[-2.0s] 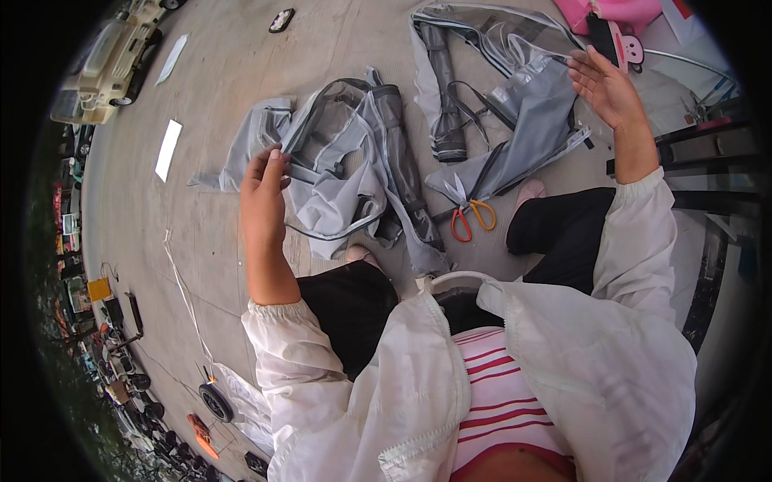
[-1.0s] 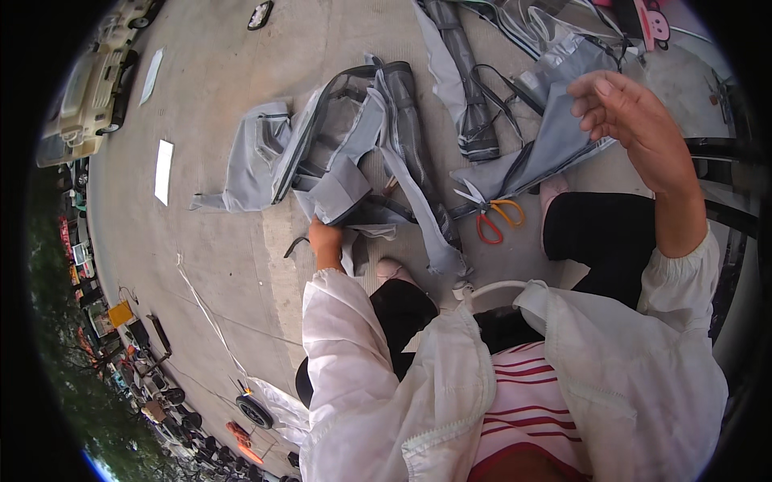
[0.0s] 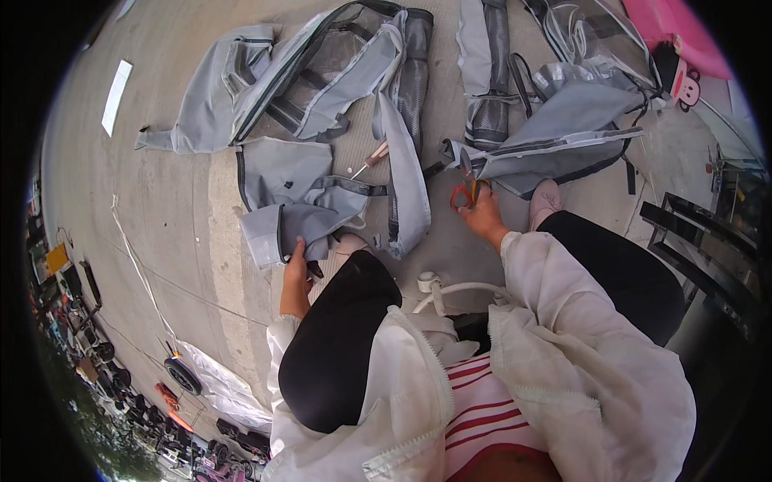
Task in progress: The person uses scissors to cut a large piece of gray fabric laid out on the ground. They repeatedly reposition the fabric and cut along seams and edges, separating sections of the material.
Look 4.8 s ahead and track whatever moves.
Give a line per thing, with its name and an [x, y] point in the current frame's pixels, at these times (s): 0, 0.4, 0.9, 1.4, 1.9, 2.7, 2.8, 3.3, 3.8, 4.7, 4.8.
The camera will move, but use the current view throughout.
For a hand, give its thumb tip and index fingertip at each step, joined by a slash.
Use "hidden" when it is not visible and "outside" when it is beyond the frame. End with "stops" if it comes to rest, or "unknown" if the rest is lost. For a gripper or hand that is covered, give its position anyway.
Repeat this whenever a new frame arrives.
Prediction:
scissors with red and yellow handles: [468, 190] [472, 195] [419, 240] [384, 229] [387, 230] [384, 221] [393, 220] [433, 210] [488, 217] hidden hidden
plain gray fabric panel: [293, 199] [284, 188] [288, 184] [288, 189] [291, 189] [286, 191] [287, 189] [251, 247] [255, 295] [156, 354] [189, 321]
left hand: [299, 238]/[309, 251] [233, 228]/[221, 220] [371, 195]/[366, 182] [357, 188]/[353, 189] [364, 189]/[364, 192] [366, 200]/[365, 203] [364, 201]/[364, 202] [174, 341]/[184, 333] [265, 390]/[262, 384] [233, 422]/[220, 418] [283, 387]/[273, 380]
right hand: [466, 206]/[481, 186] [473, 205]/[479, 194] [408, 233]/[425, 261] [383, 203]/[379, 252] [378, 206]/[380, 251] [377, 198]/[393, 238] [383, 201]/[402, 238] [423, 195]/[440, 227] [476, 222]/[494, 222] [475, 238]/[499, 237] [485, 232]/[506, 233]

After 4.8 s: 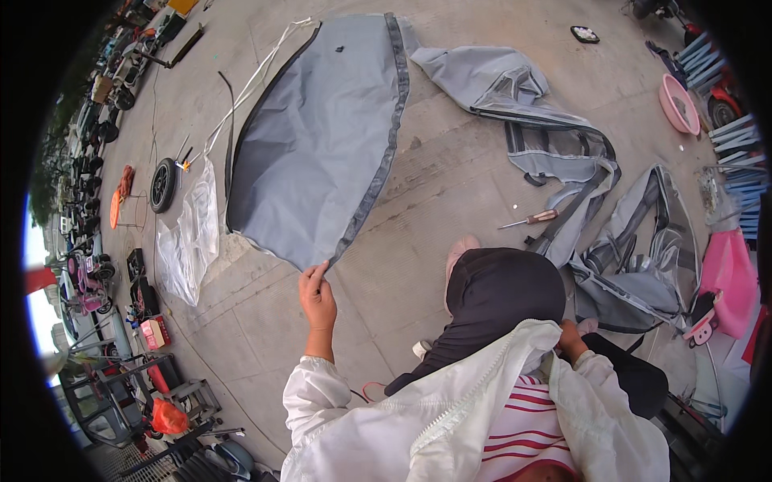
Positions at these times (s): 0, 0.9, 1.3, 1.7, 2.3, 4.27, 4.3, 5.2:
scissors with red and yellow handles: hidden hidden hidden [560, 325] [570, 249] hidden hidden [620, 282]
plain gray fabric panel: [320, 145] [370, 195] [392, 189] [345, 200] stops
gray cover with clear plastic window: [531, 118] [531, 118] [531, 118] [531, 118] [531, 118] [612, 149] [611, 143] [474, 174]
left hand: [323, 281]/[328, 265] [413, 182]/[415, 180] [426, 217]/[403, 198] [399, 226]/[392, 224] [486, 166]/[482, 164] [533, 122]/[529, 116] [534, 108]/[528, 103] [433, 225]/[424, 220]
right hand: [551, 316]/[554, 330] [557, 318]/[559, 327] [554, 330]/[557, 341] [556, 323]/[564, 334] [562, 247]/[562, 252] unknown

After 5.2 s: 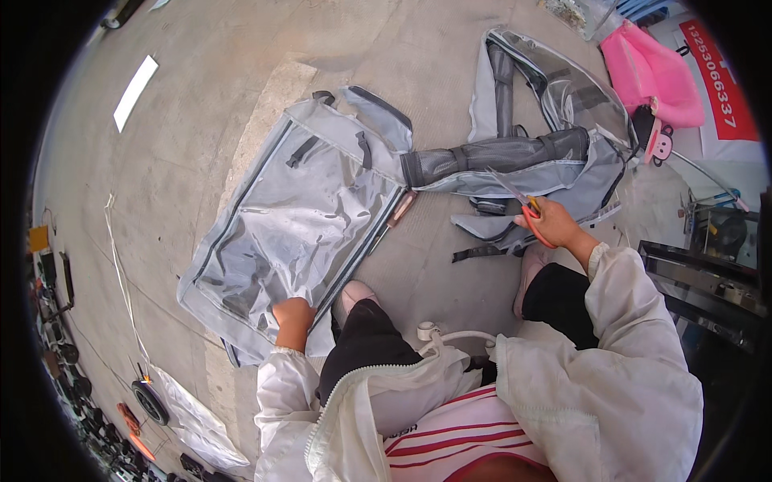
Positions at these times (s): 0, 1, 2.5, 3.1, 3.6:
scissors with red and yellow handles: [526, 207] [417, 217] [420, 226] [424, 236] [443, 250]
gray cover with clear plastic window: [308, 223] [300, 223] [300, 220] [298, 225] [299, 241]
left hand: [312, 309]/[303, 309] [390, 221]/[383, 218] [392, 207]/[386, 201] [389, 219]/[384, 212] [319, 320]/[333, 324]
right hand: [518, 219]/[533, 208] [410, 198]/[412, 234] [413, 202]/[412, 247] [418, 217]/[418, 260] [434, 239]/[443, 270]

